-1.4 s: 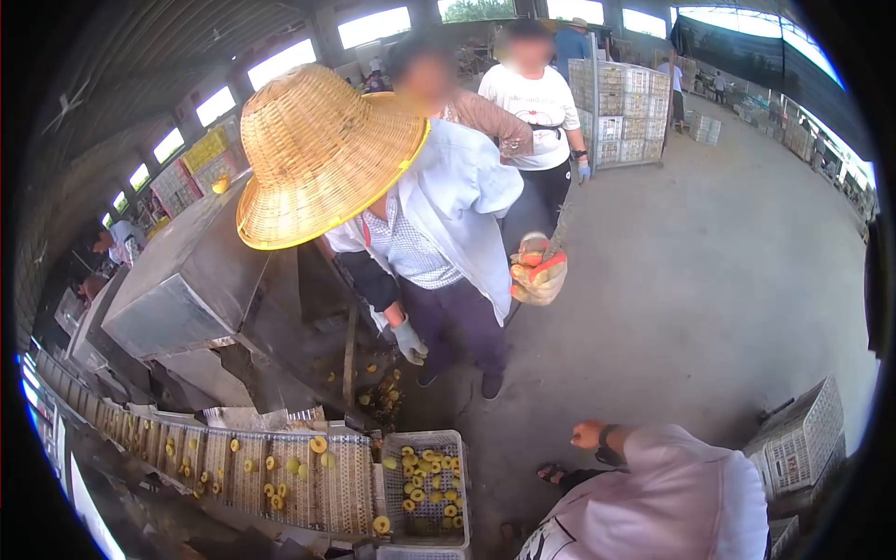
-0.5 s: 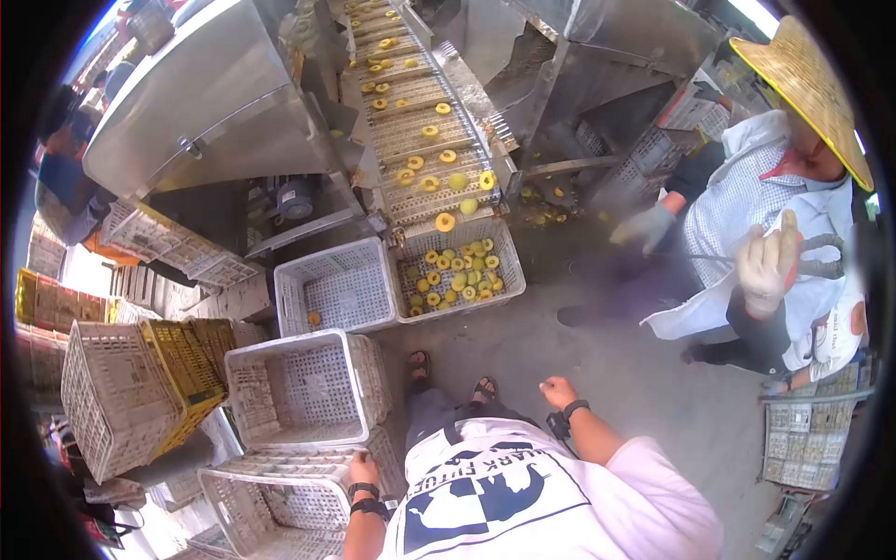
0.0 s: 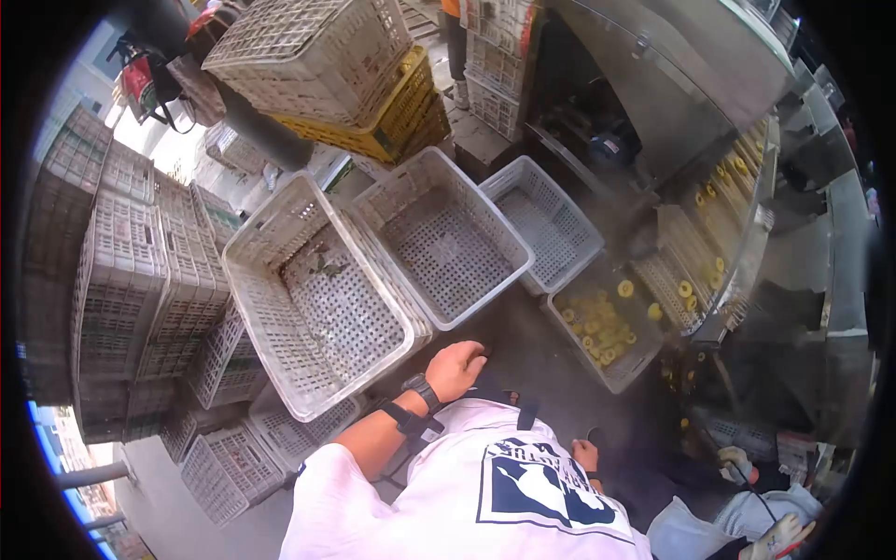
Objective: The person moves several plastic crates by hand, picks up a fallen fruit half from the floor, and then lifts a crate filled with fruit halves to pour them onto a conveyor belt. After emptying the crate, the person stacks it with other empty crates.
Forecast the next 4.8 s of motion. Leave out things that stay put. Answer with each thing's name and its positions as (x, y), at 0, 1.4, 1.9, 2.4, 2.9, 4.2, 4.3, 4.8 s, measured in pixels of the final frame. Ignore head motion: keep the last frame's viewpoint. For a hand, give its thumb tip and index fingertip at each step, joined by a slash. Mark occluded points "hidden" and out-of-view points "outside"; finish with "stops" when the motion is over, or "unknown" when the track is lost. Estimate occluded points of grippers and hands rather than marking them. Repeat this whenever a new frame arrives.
dirty white plastic crate with leaf scraps: (326, 295) (299, 315) (294, 324) (278, 327) (299, 327) (303, 334) stops
white plastic crate with green stripe and red lettering: (305, 427) (305, 427) (305, 427) (305, 427) (304, 406) (303, 522) (283, 531) (222, 475)
left hand: (479, 361)/(476, 350) (372, 375)/(356, 376) (367, 381)/(355, 375) (324, 441)/(321, 437) (327, 363)/(329, 367) outside outside outside
right hand: (575, 440)/(576, 441) (574, 424)/(577, 422) (469, 396)/(481, 372) (336, 397)/(334, 379) (333, 396)/(346, 378) (331, 511)/(323, 480) (328, 528)/(319, 497) (435, 489)/(428, 451)

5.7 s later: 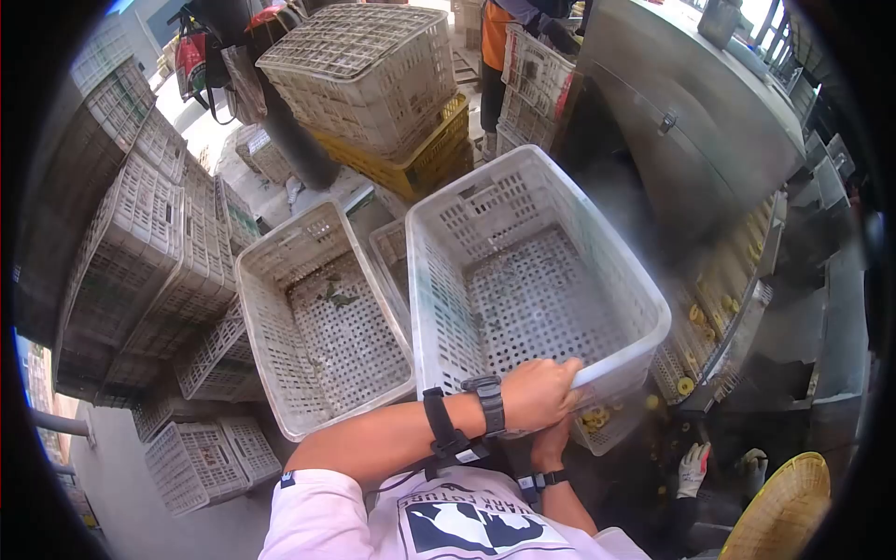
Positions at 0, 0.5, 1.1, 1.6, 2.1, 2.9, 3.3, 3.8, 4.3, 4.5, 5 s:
dirty white plastic crate with leaf scraps: (328, 322) (328, 322) (332, 320) (337, 323) (342, 326) (353, 317) stops
white plastic crate with green stripe and red lettering: (529, 284) (464, 252) (457, 265) (456, 267) (457, 263) (454, 259) (469, 270) stops
left hand: (578, 390)/(565, 378) (504, 351)/(505, 324) (415, 393)/(401, 377) (416, 393)/(402, 379) (436, 380)/(418, 348) (447, 383)/(442, 366) (451, 385)/(444, 370) (456, 385)/(449, 367) (459, 376)/(447, 361) stops
right hand: (579, 411)/(565, 395) (543, 319)/(541, 327) (506, 329)/(506, 332) (509, 326)/(508, 330) (518, 313)/(511, 325) (516, 328)/(501, 338) (547, 441)/(534, 449) (562, 519)/(549, 522) (564, 552)/(556, 553) (557, 552)/(547, 552) (568, 546)/(560, 547)

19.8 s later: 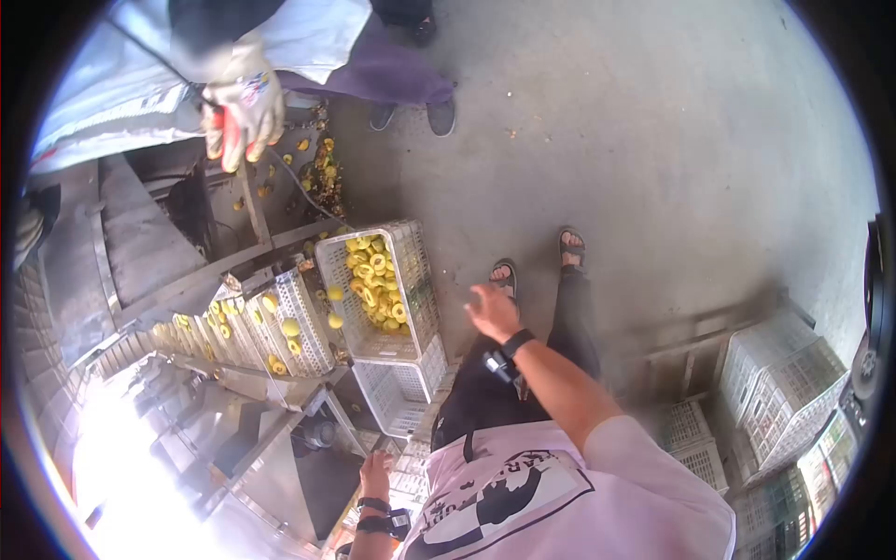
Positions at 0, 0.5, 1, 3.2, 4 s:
left hand: (378, 454)/(385, 454) (427, 491)/(411, 503) (434, 382)/(398, 369) (396, 481)/(398, 480) (412, 505)/(427, 507)
right hand: (475, 302)/(480, 287) (733, 280)/(735, 282) (658, 314)/(660, 303) (635, 307)/(638, 297) (543, 259)/(559, 267)

